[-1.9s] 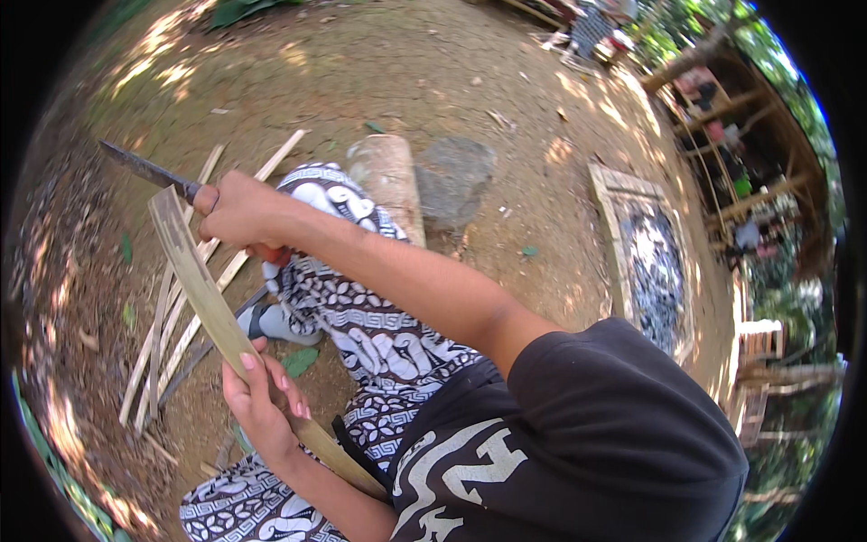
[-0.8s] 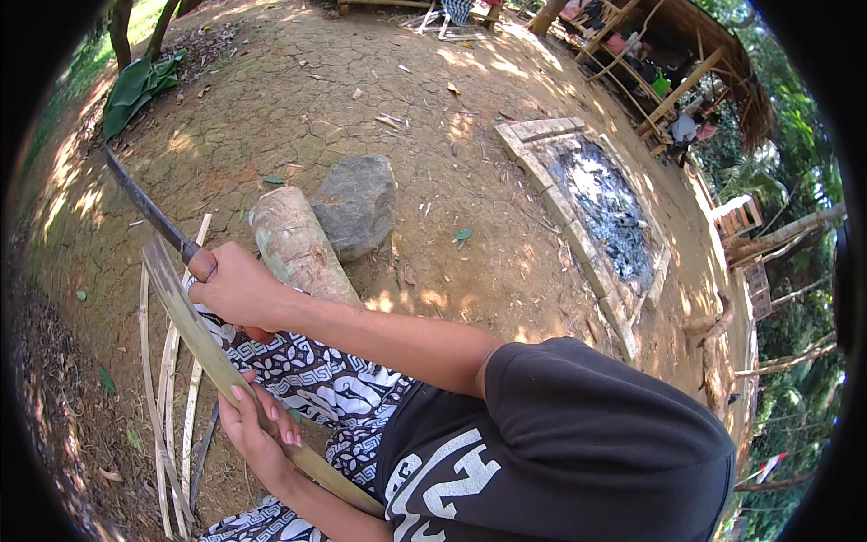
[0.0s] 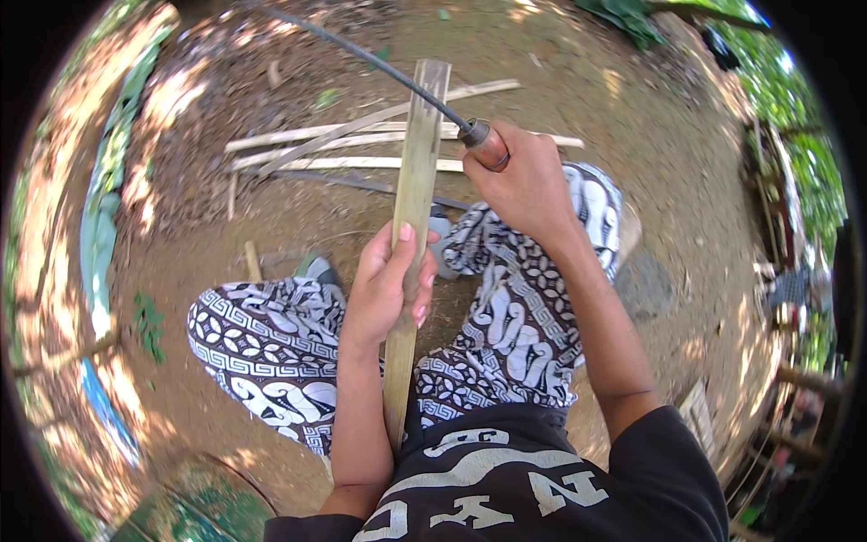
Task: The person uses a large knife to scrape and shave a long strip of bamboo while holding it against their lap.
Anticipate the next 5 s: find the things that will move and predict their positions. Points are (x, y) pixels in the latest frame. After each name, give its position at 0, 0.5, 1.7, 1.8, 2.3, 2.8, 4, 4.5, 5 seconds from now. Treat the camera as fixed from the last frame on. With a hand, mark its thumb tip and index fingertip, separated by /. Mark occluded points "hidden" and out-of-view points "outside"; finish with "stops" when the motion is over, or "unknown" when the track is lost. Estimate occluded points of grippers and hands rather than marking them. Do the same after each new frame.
large knife with wooden handle: (386, 68) (302, 244) (316, 262) (317, 258) (382, 68) (327, 262) (325, 220) (330, 284) (408, 64)
long wide bamboo strip: (408, 244) (340, 293) (339, 294) (340, 293) (336, 292) (340, 295) stops
left hand: (407, 223)/(435, 238) (329, 271)/(358, 275) (331, 275)/(356, 281) (333, 274)/(357, 281) (331, 274)/(357, 281) (330, 275)/(358, 282) (338, 268)/(360, 273) (366, 284)/(366, 280) (367, 292)/(357, 285)
right hand: (476, 157)/(493, 161) (388, 207)/(387, 199) (392, 219)/(393, 210) (391, 212)/(391, 202) (429, 116)/(436, 122) (402, 211)/(401, 202) (407, 193)/(409, 188) (403, 236)/(404, 226) (441, 108)/(447, 111)

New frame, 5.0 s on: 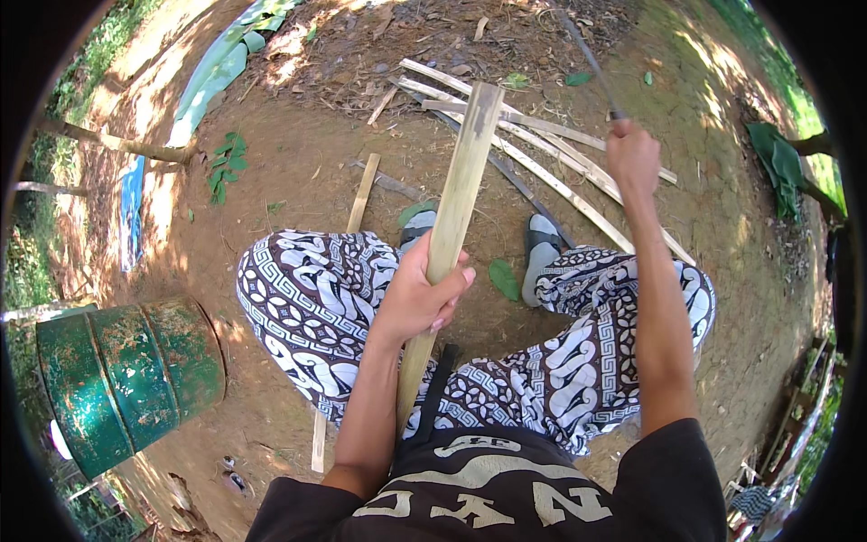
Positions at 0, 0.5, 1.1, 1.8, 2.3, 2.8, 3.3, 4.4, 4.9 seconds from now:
large knife with wooden handle: (599, 75) (438, 189) (533, 99) (597, 82) (441, 195) (604, 104) (503, 122) (615, 109) (614, 107)
long wide bamboo strip: (443, 257) (453, 252) (451, 253) (467, 264) (450, 255) (467, 265) (457, 279) (554, 330) (545, 332)
left hand: (470, 266)/(460, 253) (476, 250)/(472, 250) (473, 246)/(469, 248) (480, 266)/(478, 255) (473, 251)/(470, 248) (483, 264)/(479, 255) (483, 264)/(467, 240) (416, 374)/(418, 360) (413, 345)/(416, 328)
right hand: (606, 132)/(609, 137) (532, 195)/(538, 191) (576, 155)/(580, 159) (606, 136)/(608, 142) (536, 197)/(542, 191) (614, 141)/(616, 145) (479, 194)/(506, 209) (605, 169)/(622, 209) (602, 167)/(618, 208)

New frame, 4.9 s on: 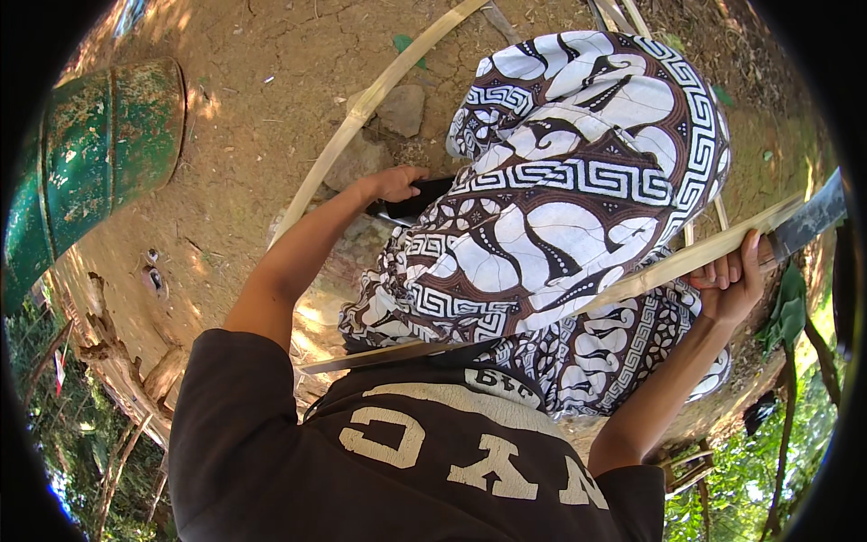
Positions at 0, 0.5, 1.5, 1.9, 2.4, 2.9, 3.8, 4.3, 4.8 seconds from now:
long wide bamboo strip: (603, 298) (609, 296) (605, 296) (588, 296) stops
black smartphone: (417, 198) (426, 179) (415, 167) (403, 171) (411, 155) stops
left hand: (417, 196)/(428, 179) (430, 198)/(409, 164) (401, 128)/(422, 137) (400, 128)/(421, 146) (400, 164)/(415, 139) (400, 146)/(410, 141) (409, 151)/(410, 140) (403, 143)/(407, 139) (416, 156)/(405, 138)
right hand: (757, 232)/(742, 273) (755, 235)/(743, 259) (752, 232)/(743, 251) (748, 227)/(742, 237) (753, 227)/(742, 247) (752, 230)/(743, 232) (751, 230)/(743, 239) stops

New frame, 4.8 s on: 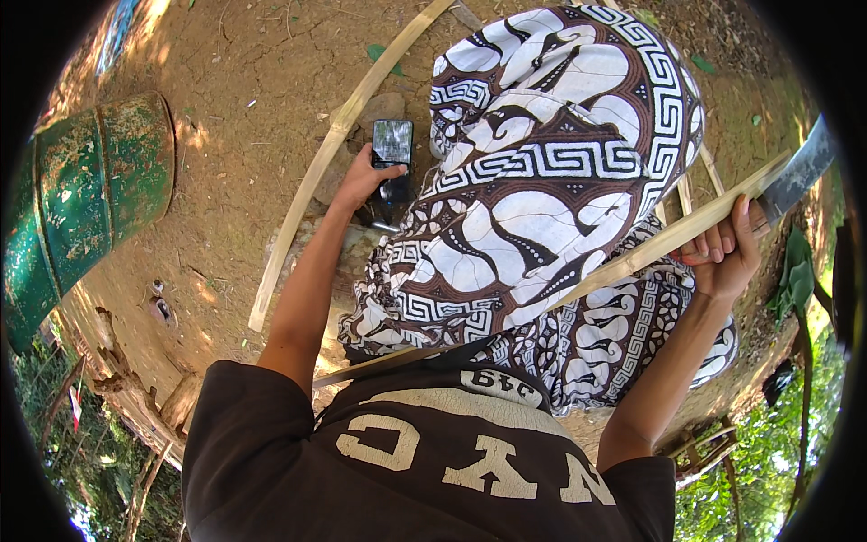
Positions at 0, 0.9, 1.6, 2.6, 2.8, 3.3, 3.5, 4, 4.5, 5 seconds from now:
large knife with wooden handle: (793, 184) (792, 185) (796, 180) (778, 171) (778, 167) (796, 150) (749, 100) (593, 112) (769, 135) (588, 78)
long wide bamboo strip: (583, 287) (578, 285) (591, 268) (607, 255) (611, 253) (612, 229) (605, 217) (569, 188) (554, 188) (556, 184)
left hand: (401, 163)/(390, 147) (418, 232)/(419, 220) (420, 240)/(414, 231) (393, 208)/(380, 202) (314, 84)/(305, 104) (689, 222)/(667, 220) (698, 189)/(670, 205) (645, 167)/(630, 177) (636, 157)/(636, 161) (629, 154)/(620, 149)
right hand: (744, 197)/(736, 211) (741, 196)/(734, 221) (736, 193)/(728, 214) (722, 179)/(721, 208) (722, 176)/(721, 205) (751, 172)/(738, 201) (728, 184)/(728, 221) (677, 165)/(690, 169) (756, 189)/(752, 190) (674, 153)/(685, 154)

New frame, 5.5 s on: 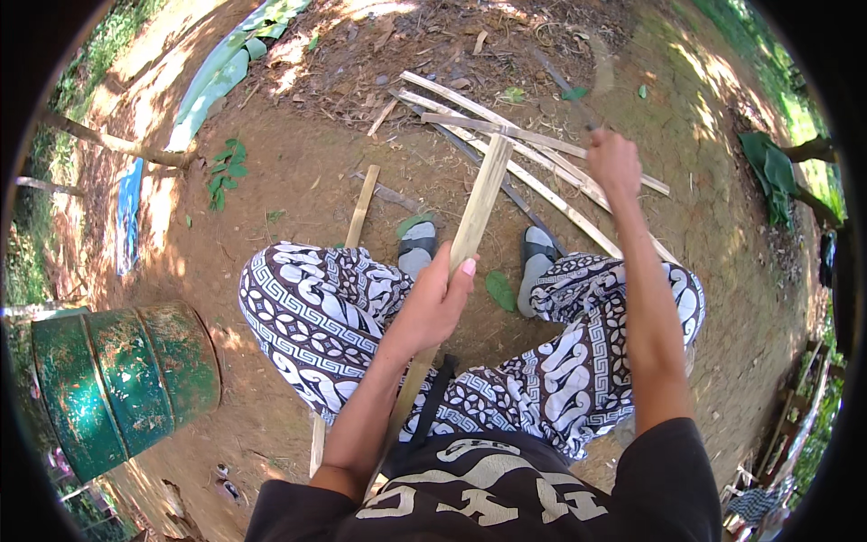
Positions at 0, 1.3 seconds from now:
large knife with wooden handle: (572, 95) (422, 235)
left hand: (468, 256)/(471, 251) (471, 248)/(477, 233)
right hand: (592, 150)/(595, 155) (510, 231)/(520, 227)

